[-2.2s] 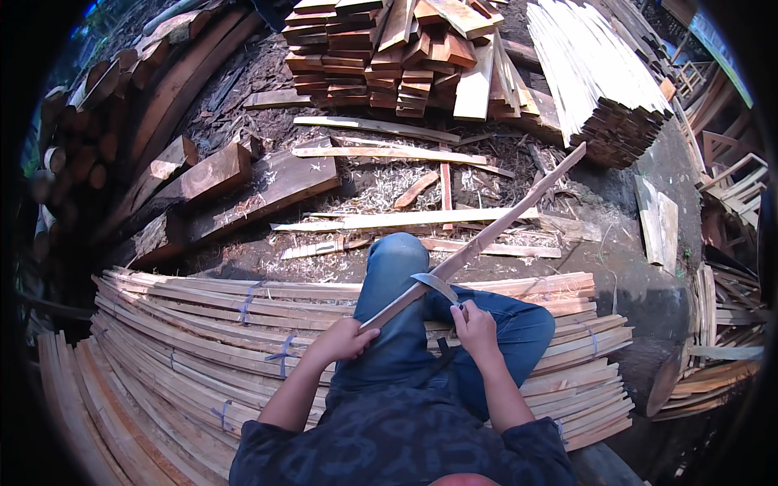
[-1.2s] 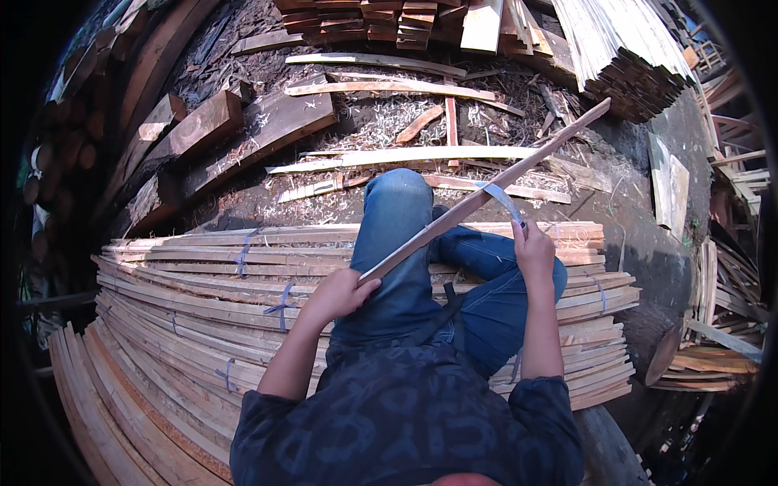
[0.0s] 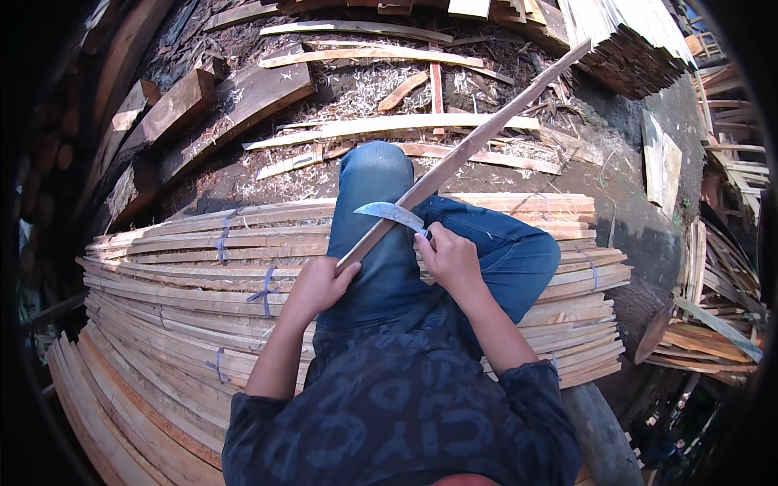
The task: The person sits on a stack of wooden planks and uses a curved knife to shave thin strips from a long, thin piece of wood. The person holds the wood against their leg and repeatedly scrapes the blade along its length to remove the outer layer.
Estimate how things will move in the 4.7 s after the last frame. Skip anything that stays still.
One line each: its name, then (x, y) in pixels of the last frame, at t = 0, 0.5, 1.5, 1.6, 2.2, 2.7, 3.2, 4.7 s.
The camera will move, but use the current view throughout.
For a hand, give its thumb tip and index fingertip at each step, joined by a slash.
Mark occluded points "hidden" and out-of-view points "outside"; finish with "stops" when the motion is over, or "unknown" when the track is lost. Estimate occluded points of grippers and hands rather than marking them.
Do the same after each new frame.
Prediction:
long thin wooden slat: (462, 153) (460, 162) (443, 146) (442, 147) (439, 147) (450, 145) (447, 144) (448, 153)
curved knife: (399, 215) (472, 177) (403, 223) (406, 223) (559, 153) (461, 205) (421, 214) (419, 196)
right hand: (418, 235)/(434, 241) (484, 199)/(493, 211) (419, 243)/(439, 249) (421, 239)/(446, 246) (558, 184)/(556, 208) (466, 227)/(475, 243) (433, 228)/(463, 240) (425, 208)/(455, 219)

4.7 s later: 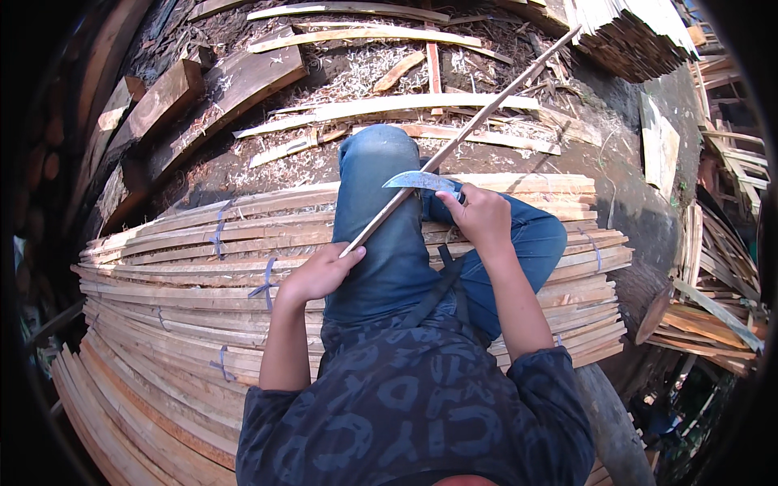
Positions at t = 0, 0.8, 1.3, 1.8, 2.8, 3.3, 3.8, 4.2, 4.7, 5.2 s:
long thin wooden slat: (459, 136) (481, 125) (472, 126) (476, 120) (490, 108) (489, 108) (487, 113) (485, 118) (468, 128) (460, 139)
curved knife: (428, 181) (407, 195) (426, 178) (468, 194) (699, 441) (704, 435) (699, 423) (689, 343) (409, 207) (424, 217)
left hand: (364, 248)/(350, 269) (361, 244)/(346, 264) (367, 240)/(351, 263) (356, 242)/(342, 263) (343, 232)/(335, 255) (345, 232)/(337, 256) (343, 234)/(337, 258) (350, 235)/(342, 259) (364, 243)/(357, 269) (394, 256)/(389, 272)
right hand: (436, 193)/(465, 204) (418, 209)/(443, 220) (432, 190)/(465, 193) (474, 209)/(481, 229) outside/(626, 482) outside outside (673, 370)/(616, 369) (429, 226)/(442, 233) (435, 233)/(454, 244)

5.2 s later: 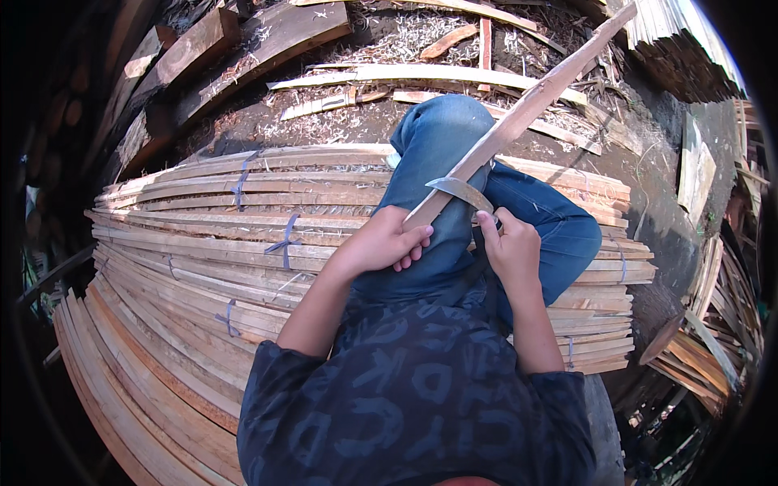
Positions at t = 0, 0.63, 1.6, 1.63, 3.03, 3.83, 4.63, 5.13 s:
long thin wooden slat: (518, 118) (510, 113) (495, 80) (495, 76) hidden (515, 60) (528, 60) (499, 71)
curved knife: (467, 193) (469, 179) (447, 168) (448, 162) (460, 160) (567, 137) (480, 132) (524, 153)
left hand: (429, 230)/(422, 246) (429, 225)/(420, 242) (436, 206)/(434, 219) (436, 205)/(434, 219) unknown
right hand: (477, 212)/(493, 227) (478, 192)/(510, 204) (458, 184)/(481, 199) (458, 182)/(483, 196) (470, 176)/(501, 189) (570, 156)/(566, 182) (488, 141)/(516, 154) (530, 166)/(533, 191)

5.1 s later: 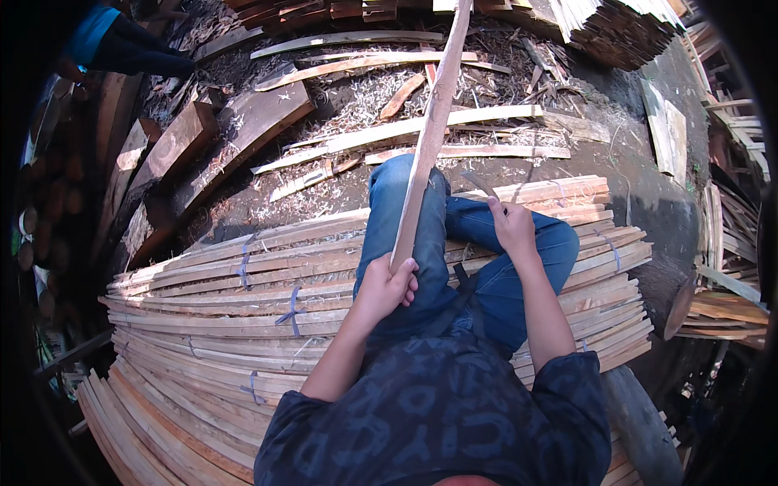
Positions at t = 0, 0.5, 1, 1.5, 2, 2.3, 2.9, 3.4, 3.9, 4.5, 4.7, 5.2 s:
long thin wooden slat: (435, 122) (445, 131) (451, 134) (424, 142) (452, 155) (450, 155) (445, 158) (448, 158) (443, 161) (439, 159) (443, 157) (446, 160)
curved knife: (483, 186) (431, 208) (529, 126) (525, 215) (453, 237) (444, 237) (460, 210) (578, 140) (441, 234) (459, 209) (566, 138) (477, 214)
left hand: (413, 259)/(414, 269) (414, 262)/(413, 272) (414, 266)/(414, 274) (376, 268)/(369, 266) (398, 273)/(371, 249) (404, 275)/(375, 252) (412, 276)/(382, 269) (411, 279)/(383, 273) (418, 276)/(384, 269) (422, 268)/(389, 263) stops
right hand: (489, 196)/(501, 218) (438, 219)/(469, 223) (524, 144)/(531, 177) (525, 229)/(528, 252) (458, 247)/(486, 259) (453, 249)/(486, 256) (463, 222)/(499, 224) (574, 161)/(579, 191) (450, 247)/(485, 251) (466, 216)/(503, 217) (567, 150)/(579, 183) (483, 228)/(508, 242)

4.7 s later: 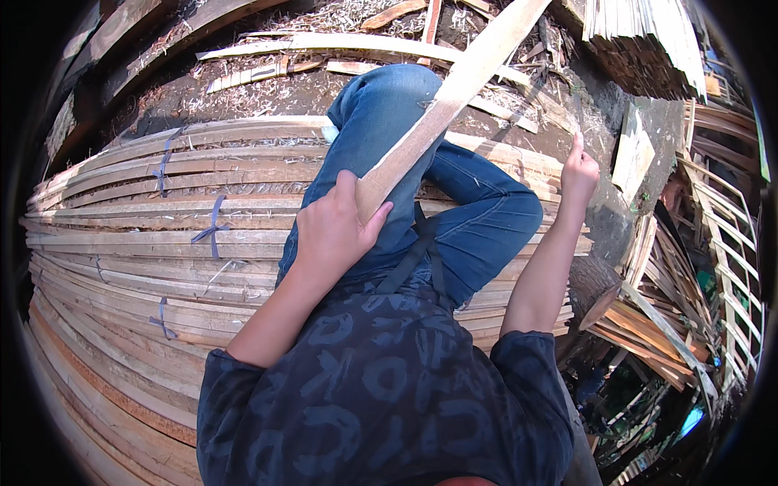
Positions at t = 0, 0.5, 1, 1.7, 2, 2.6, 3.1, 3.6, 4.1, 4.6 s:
curved knife: (571, 122) (462, 157) (441, 144) (563, 163) (503, 160) (431, 157) (452, 138) (517, 116) (439, 137) (440, 134)
left hand: (390, 203)/(351, 190) (387, 200)/(349, 189) (388, 198)/(349, 187) (385, 198)/(346, 185) (387, 197)/(347, 184) (381, 201)/(348, 180) (384, 198)/(352, 178) (381, 200)/(350, 180) (382, 199)/(350, 175) (382, 195)/(350, 173)
right hand: (570, 133)/(566, 165) (468, 175)/(485, 196) (445, 159)/(482, 169) (562, 170)/(557, 199) (483, 193)/(486, 192) (454, 195)/(467, 182) (477, 175)/(489, 163) (514, 157)/(525, 158) (464, 174)/(480, 164) (456, 179)/(473, 169)

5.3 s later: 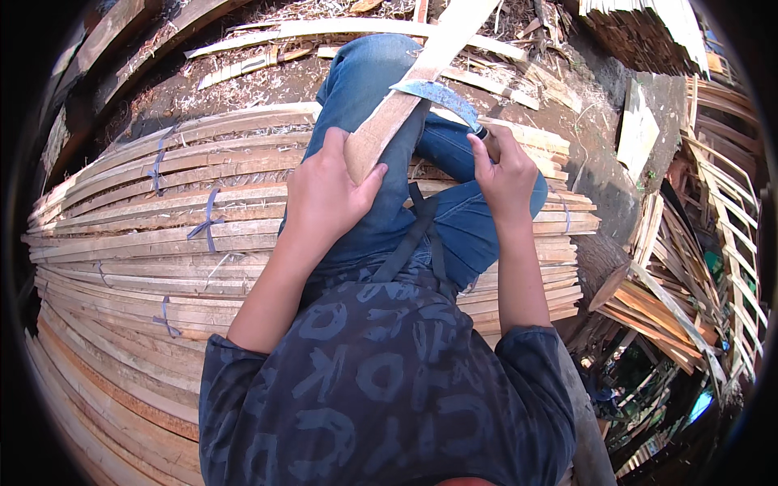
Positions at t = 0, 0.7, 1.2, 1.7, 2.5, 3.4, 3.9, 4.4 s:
long thin wooden slat: (433, 58) (443, 62) (428, 71) (424, 71) (409, 90) (407, 100) (407, 109) (402, 110)
curved knife: (447, 98) (415, 129) (569, 82) (476, 135) (404, 145) (436, 129) (443, 112) (417, 141)
left hand: (380, 169)/(344, 147) (373, 174)/(339, 152) (368, 177)/(335, 161) (355, 176)/(321, 161) (353, 197)/(324, 176) (355, 197)/(327, 181) (364, 192)/(330, 179) (363, 192)/(329, 180)
right hand: (474, 139)/(490, 134) (447, 171)/(458, 151) (560, 117)/(566, 113) (469, 168)/(465, 170) (435, 172)/(455, 176) (452, 169)/(467, 174) (457, 155)/(480, 164) (443, 178)/(469, 183)

